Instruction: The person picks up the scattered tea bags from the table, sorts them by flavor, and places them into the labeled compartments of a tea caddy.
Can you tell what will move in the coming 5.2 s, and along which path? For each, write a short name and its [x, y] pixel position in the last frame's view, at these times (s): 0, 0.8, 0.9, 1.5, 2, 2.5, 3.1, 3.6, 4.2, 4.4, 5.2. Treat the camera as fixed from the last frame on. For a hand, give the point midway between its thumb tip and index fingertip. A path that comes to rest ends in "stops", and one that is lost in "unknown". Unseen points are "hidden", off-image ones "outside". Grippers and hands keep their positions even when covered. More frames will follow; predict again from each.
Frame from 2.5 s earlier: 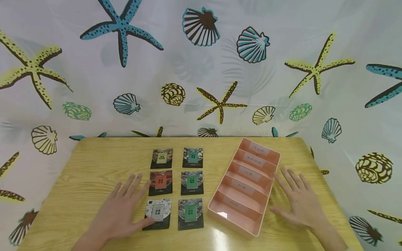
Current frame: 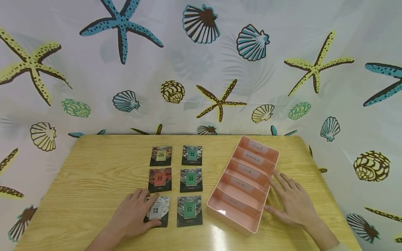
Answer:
black tea bag with white label: [157, 211] [159, 209] [159, 209] [161, 208] [167, 199] [184, 190] [205, 182] [223, 176] [240, 172] [246, 173] [249, 175]
left hand: [154, 200] [153, 195] [153, 195] [153, 194] [156, 192] [170, 184] [189, 176] [206, 170] [224, 165] [228, 166] [230, 170]

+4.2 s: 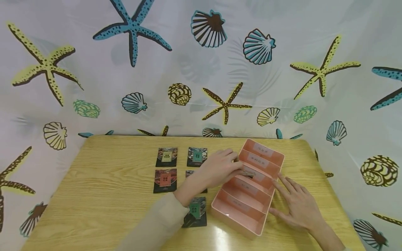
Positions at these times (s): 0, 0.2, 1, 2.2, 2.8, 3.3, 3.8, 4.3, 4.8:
black tea bag with white label: [246, 174] [251, 175] [254, 177] hidden hidden hidden hidden hidden hidden
left hand: [229, 166] [233, 167] [234, 172] [215, 172] [198, 181] [188, 191] [185, 195] stops

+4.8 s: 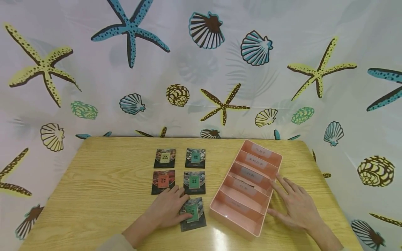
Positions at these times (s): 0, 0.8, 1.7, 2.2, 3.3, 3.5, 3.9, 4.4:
black tea bag with green label: [193, 214] [194, 213] [195, 210] [195, 204] [202, 195] [207, 195] [218, 196] [230, 205]
left hand: [182, 198] [182, 197] [182, 195] [183, 191] [189, 183] [193, 184] [204, 184] [215, 191]

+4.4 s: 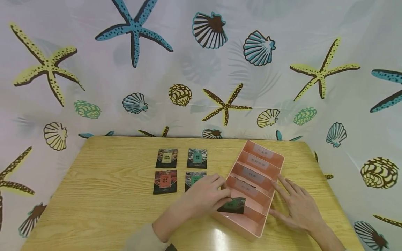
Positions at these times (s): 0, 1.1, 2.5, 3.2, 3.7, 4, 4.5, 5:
black tea bag with green label: [232, 205] [237, 212] [234, 210] stops
left hand: [217, 191] [222, 198] [192, 170] [189, 171] [188, 172] stops

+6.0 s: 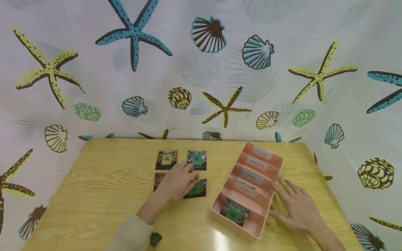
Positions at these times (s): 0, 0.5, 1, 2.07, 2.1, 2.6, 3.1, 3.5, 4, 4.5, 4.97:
black tea bag with green label: [196, 188] [202, 186] [212, 188] [231, 203] [231, 203] [235, 217] [236, 218] [232, 216] stops
left hand: [188, 175] [193, 174] [200, 175] [218, 187] [218, 188] [219, 200] [220, 203] [205, 189] [180, 178] [166, 176] [162, 176]

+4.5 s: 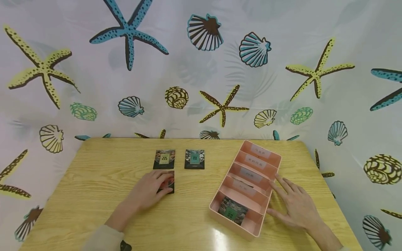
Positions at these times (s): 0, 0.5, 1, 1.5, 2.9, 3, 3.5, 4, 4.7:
black tea bag with red label: [167, 183] [167, 183] [166, 184] [163, 181] [166, 187] [165, 188] [167, 190] [172, 185] [188, 181]
left hand: [166, 176] [161, 176] [160, 175] [158, 175] [159, 173] [160, 173] [161, 175] [166, 176] [180, 174]

